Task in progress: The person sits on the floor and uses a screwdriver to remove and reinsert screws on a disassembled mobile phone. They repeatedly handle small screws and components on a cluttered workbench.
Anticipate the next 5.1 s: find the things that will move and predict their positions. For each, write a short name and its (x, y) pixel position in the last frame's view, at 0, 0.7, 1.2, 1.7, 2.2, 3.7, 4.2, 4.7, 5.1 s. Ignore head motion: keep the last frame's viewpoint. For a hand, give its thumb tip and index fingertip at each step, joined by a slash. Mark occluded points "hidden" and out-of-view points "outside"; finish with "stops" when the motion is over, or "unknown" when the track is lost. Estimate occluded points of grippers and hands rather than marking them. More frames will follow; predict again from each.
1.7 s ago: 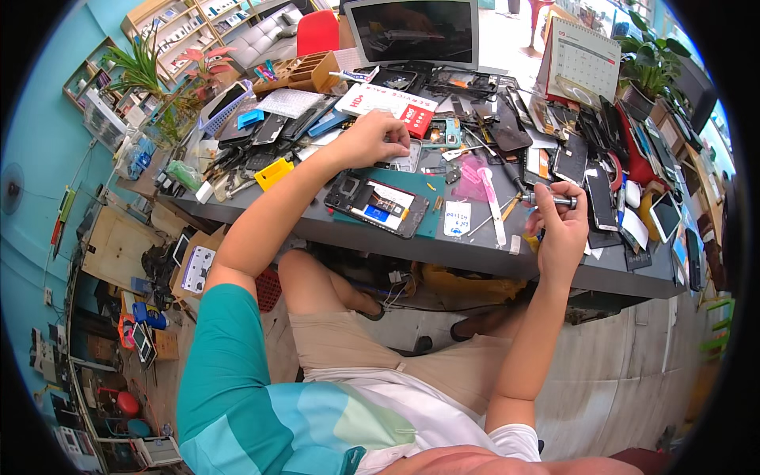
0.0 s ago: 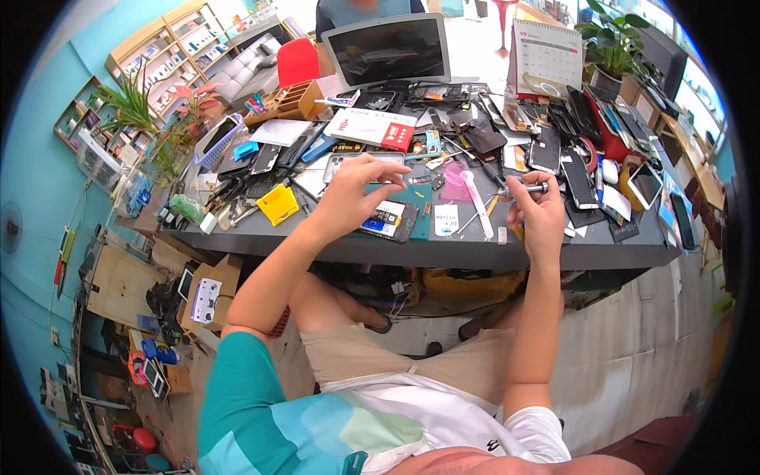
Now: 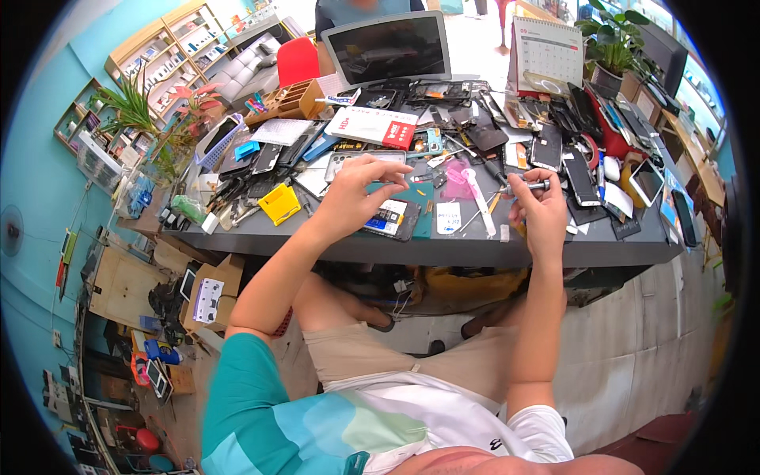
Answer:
gray precision screwdriver: (528, 186) (482, 178) (446, 182) (446, 185) (436, 189) (428, 179) (426, 181) (420, 186) (420, 188)
left hand: (400, 188)/(408, 167) (411, 207)/(421, 168) (408, 205)/(404, 154) (409, 207)/(404, 153) (412, 213)/(413, 159) (388, 219)/(400, 167) (388, 230)/(398, 174) (384, 240)/(394, 184) (388, 246)/(395, 188)
right hand: (514, 173)/(527, 173) (453, 179)/(477, 167) (417, 186)/(446, 165) (418, 191)/(444, 169) (414, 194)/(435, 174) (416, 194)/(425, 171) (412, 193)/(422, 171) (411, 199)/(417, 176) (409, 201)/(417, 178)

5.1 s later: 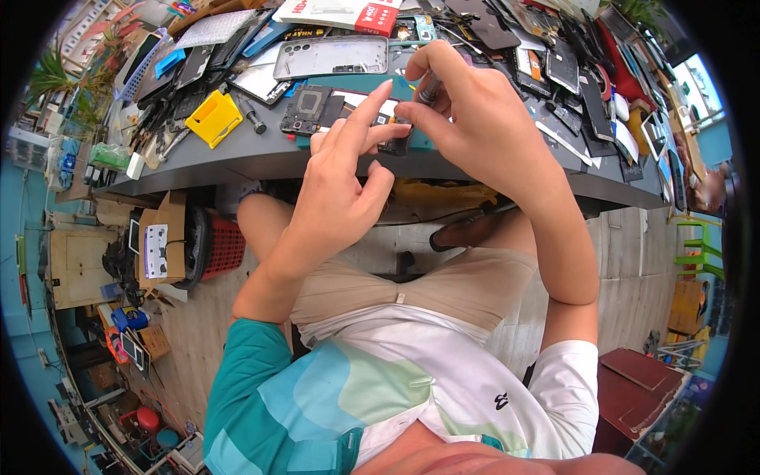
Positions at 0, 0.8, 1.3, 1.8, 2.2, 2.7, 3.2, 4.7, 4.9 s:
gray precision screwdriver: (426, 90) (427, 91) (426, 90) (421, 96) (428, 92) (431, 98) (427, 101) (443, 82) (442, 83)
left hand: (374, 169)/(387, 89) (371, 165)/(381, 91) (378, 167)/(387, 91) (371, 193)/(359, 170) (400, 149)/(416, 165) (403, 150)/(415, 171) stops
right hand: (409, 108)/(424, 77) (406, 109)/(414, 77) (408, 107)/(412, 77) (399, 117)/(415, 77) (411, 118)/(420, 74) (416, 122)/(417, 72) (409, 123)/(422, 80) (421, 101)/(430, 67) (421, 104)/(429, 70)

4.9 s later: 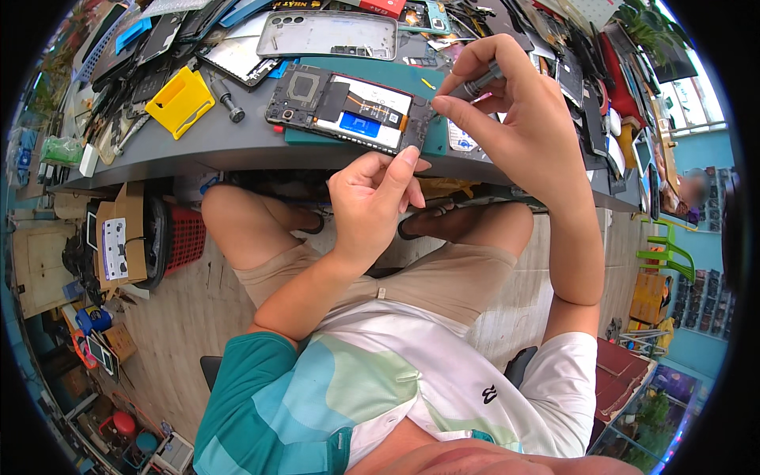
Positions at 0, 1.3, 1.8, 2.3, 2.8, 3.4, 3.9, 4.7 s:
gray precision screwdriver: (471, 87) (454, 83) (491, 83) (555, 110) (553, 110) (551, 109) (528, 108) (503, 107)
left hand: (410, 152)/(414, 176) (408, 150)/(414, 173) (406, 156)/(417, 174) (370, 31)/(366, 22) (379, 42)/(373, 35) (390, 30)/(386, 22) (426, 107)/(458, 69) (425, 106)/(458, 48)
right hand: (442, 105)/(459, 69) (429, 104)/(454, 67) (457, 94)/(493, 66) (547, 95)/(561, 93) (545, 100)/(559, 94) (541, 97)/(558, 92) (497, 102)/(532, 83) (469, 104)/(508, 79)

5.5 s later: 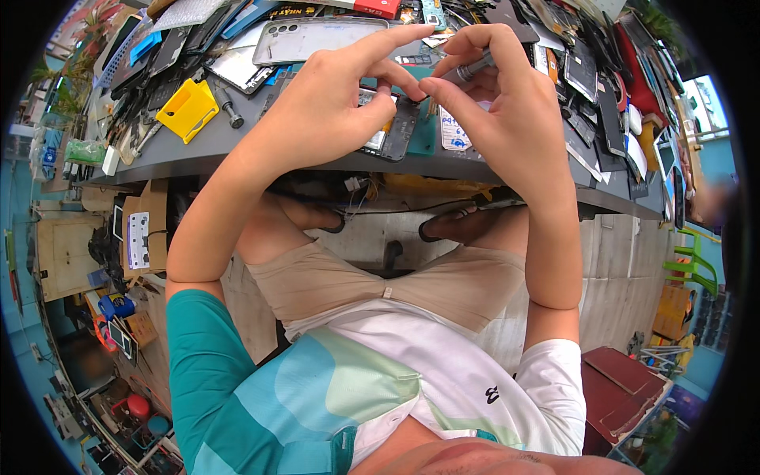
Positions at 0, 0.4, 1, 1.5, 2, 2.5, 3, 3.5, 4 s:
gray precision screwdriver: (465, 71) (439, 61) (435, 55) (441, 58) (431, 61) (435, 58) (556, 96) stops
left hand: (382, 99)/(425, 31) (369, 93)/(415, 32) (373, 178)/(394, 157) (377, 174)/(396, 154) (380, 174)/(399, 153) (376, 175)/(397, 153) (356, 53)/(360, 35) (368, 51)/(362, 39) (350, 25)/(350, 21)
right hand: (431, 83)/(450, 46) (413, 85)/(436, 43) (413, 77)/(442, 35) (431, 80)/(443, 40) (386, 85)/(422, 40) (417, 81)/(429, 38) (539, 90)/(558, 76) stops

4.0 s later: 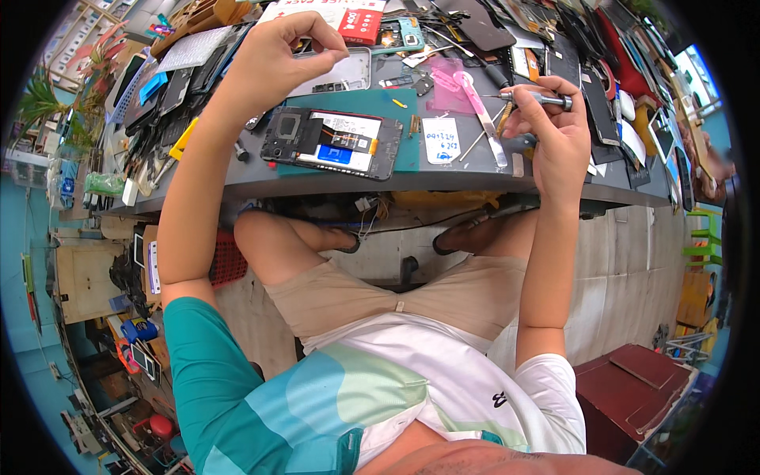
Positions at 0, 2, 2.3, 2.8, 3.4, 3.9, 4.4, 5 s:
gray precision screwdriver: (538, 100) (421, 97) (412, 93) (393, 81) (393, 81) (383, 82) (381, 91) (480, 77)
left hand: (332, 58)/(331, 54) (348, 145)/(366, 71) (344, 147)/(370, 73) (334, 174)/(354, 135) (360, 191)/(374, 167) (357, 191)/(371, 167) (358, 187)/(368, 166) (348, 157)/(350, 134)
right hand: (521, 95)/(536, 79) (396, 116)/(413, 81) (390, 116)/(400, 77) (377, 112)/(387, 65) (386, 103)/(394, 60) (365, 109)/(383, 64) (374, 106)/(390, 67) (444, 86)/(469, 60)

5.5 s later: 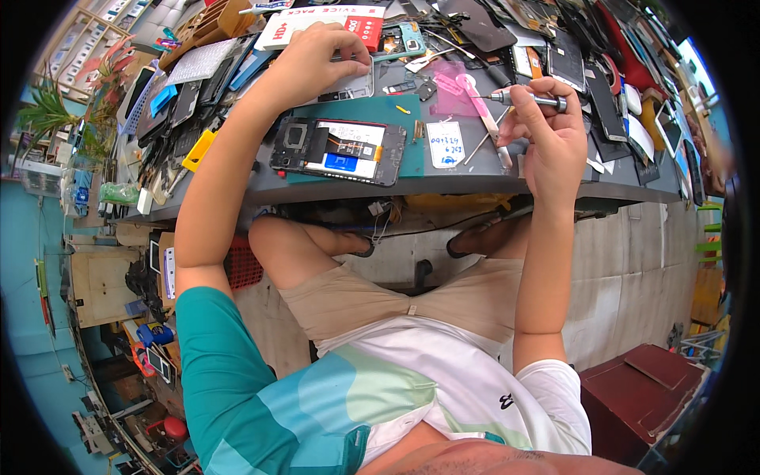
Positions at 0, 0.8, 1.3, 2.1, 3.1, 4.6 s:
gray precision screwdriver: (528, 100) (525, 96) (453, 146) (439, 138) (409, 109) (386, 112)
left hand: (363, 67)/(357, 60) (340, 88)/(337, 80) (381, 165)/(372, 122) (387, 162)/(382, 118) (358, 165)/(367, 98) (384, 190)/(385, 173)
right hand: (518, 94)/(528, 83) (510, 95)/(525, 83) (424, 156)/(454, 122) (402, 148)/(431, 117) (391, 124)/(406, 95) (366, 139)/(388, 93)

